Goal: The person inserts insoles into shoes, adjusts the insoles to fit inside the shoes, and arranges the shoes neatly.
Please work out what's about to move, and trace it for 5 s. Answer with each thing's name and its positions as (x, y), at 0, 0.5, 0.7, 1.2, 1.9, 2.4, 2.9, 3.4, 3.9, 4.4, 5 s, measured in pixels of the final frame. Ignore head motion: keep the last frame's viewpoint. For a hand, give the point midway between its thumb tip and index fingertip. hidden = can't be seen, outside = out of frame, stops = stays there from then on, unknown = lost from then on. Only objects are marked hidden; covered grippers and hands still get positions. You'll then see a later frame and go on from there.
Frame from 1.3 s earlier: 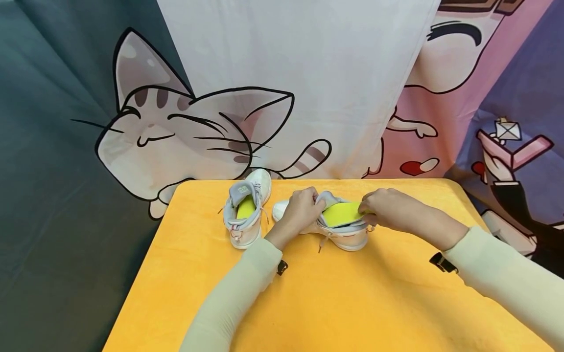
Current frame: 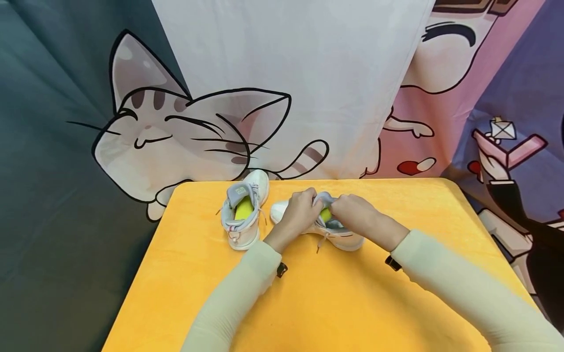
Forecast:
neon yellow insole: (327, 214) (334, 215) (335, 217) (334, 218) (329, 219) (335, 221) stops
right hand: (338, 217) (342, 217) (347, 219) (344, 218) (336, 221) (355, 205) (357, 204) (354, 205) (341, 202) (329, 216) (331, 219)

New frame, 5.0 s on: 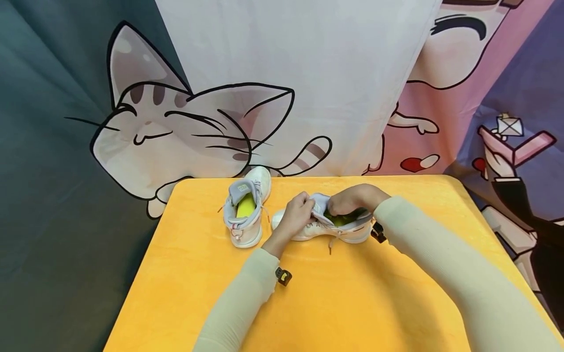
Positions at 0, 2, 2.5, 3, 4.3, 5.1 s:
neon yellow insole: (341, 219) hidden (353, 217) (353, 217) (336, 222) (329, 222)
left hand: (311, 204) (323, 209) (323, 208) (323, 207) (338, 198) (320, 211)

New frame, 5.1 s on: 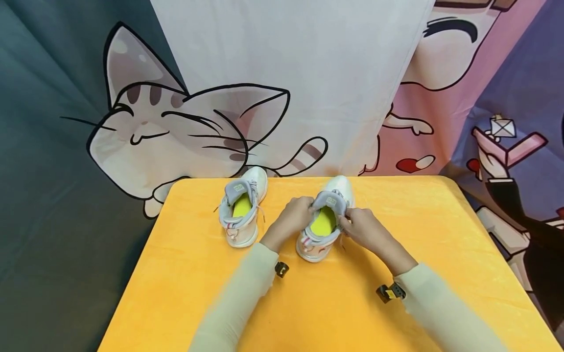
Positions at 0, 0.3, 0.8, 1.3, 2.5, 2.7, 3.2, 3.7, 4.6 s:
white and pink sneaker: (325, 221) (327, 221) (327, 222) (326, 223) (325, 223) (325, 223) (326, 222) (328, 222) (317, 211)
neon yellow insole: (323, 222) (317, 225) (318, 223) (317, 223) (316, 223) (316, 224) (318, 224) (319, 224) (317, 207)
left hand: (315, 211) (313, 209) (315, 199) (303, 209) (304, 212) (303, 209) (303, 208) (308, 212) (306, 212)
right hand: (341, 222) (337, 226) (339, 226) (317, 213) (316, 224) (314, 221) (334, 232) (328, 239) (326, 214)

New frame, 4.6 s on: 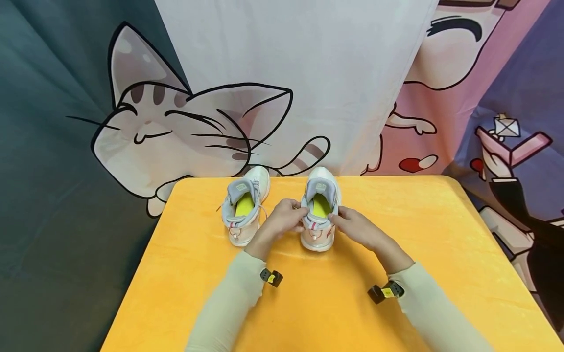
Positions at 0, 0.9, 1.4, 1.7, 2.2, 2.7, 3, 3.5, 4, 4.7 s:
white and pink sneaker: (245, 207) (245, 207) (245, 207) (245, 207) (245, 207) (246, 206) (254, 209) (281, 206) (293, 204) (295, 204)
left hand: (308, 211) (319, 214) (292, 195) (248, 186) (220, 197) (229, 207) (237, 209) (264, 208) (278, 207) (282, 210)
right hand: (329, 213) (339, 211) stops

